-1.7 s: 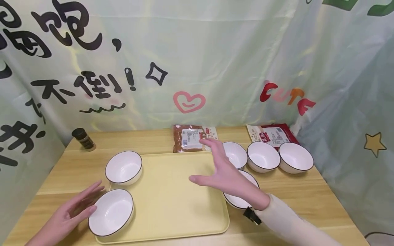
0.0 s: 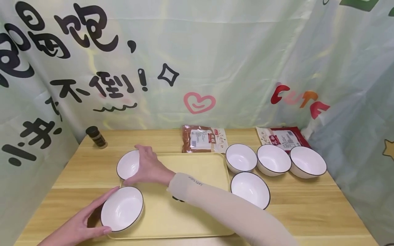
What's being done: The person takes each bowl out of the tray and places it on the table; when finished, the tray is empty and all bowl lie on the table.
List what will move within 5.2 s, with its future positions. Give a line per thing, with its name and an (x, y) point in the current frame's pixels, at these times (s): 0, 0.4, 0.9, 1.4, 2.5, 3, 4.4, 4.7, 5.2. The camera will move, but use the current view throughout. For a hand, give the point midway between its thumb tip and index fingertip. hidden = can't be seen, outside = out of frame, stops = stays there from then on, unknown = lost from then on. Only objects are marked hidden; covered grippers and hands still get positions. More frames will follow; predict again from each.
white bowl with dark rim: (132, 167) (132, 166) (135, 162) (146, 152) (207, 148) (249, 160) (291, 191) stops
right hand: (131, 165) (133, 166) (138, 163) (149, 153) (209, 148) (251, 160) (296, 191) stops

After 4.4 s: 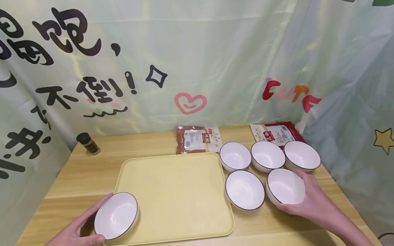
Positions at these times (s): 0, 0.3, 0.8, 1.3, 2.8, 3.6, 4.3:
left hand: (110, 213) (109, 214) (110, 213) (110, 214) (98, 197) (114, 173) (123, 175)
right hand: (291, 187) (290, 187) (289, 188) (289, 187) (273, 164) (194, 174) (139, 202)

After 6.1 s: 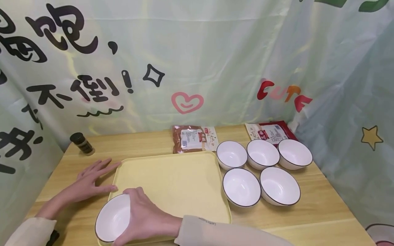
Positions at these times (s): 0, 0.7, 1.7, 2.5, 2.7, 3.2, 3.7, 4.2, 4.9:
white bowl with dark rim: (116, 217) (132, 205) (191, 167) (265, 154) (280, 157) (311, 164) (320, 175) (322, 179) (317, 183)
right hand: (120, 219) (135, 206) (195, 167) (269, 152) (283, 154) (317, 163) (328, 174) (330, 177) (323, 181)

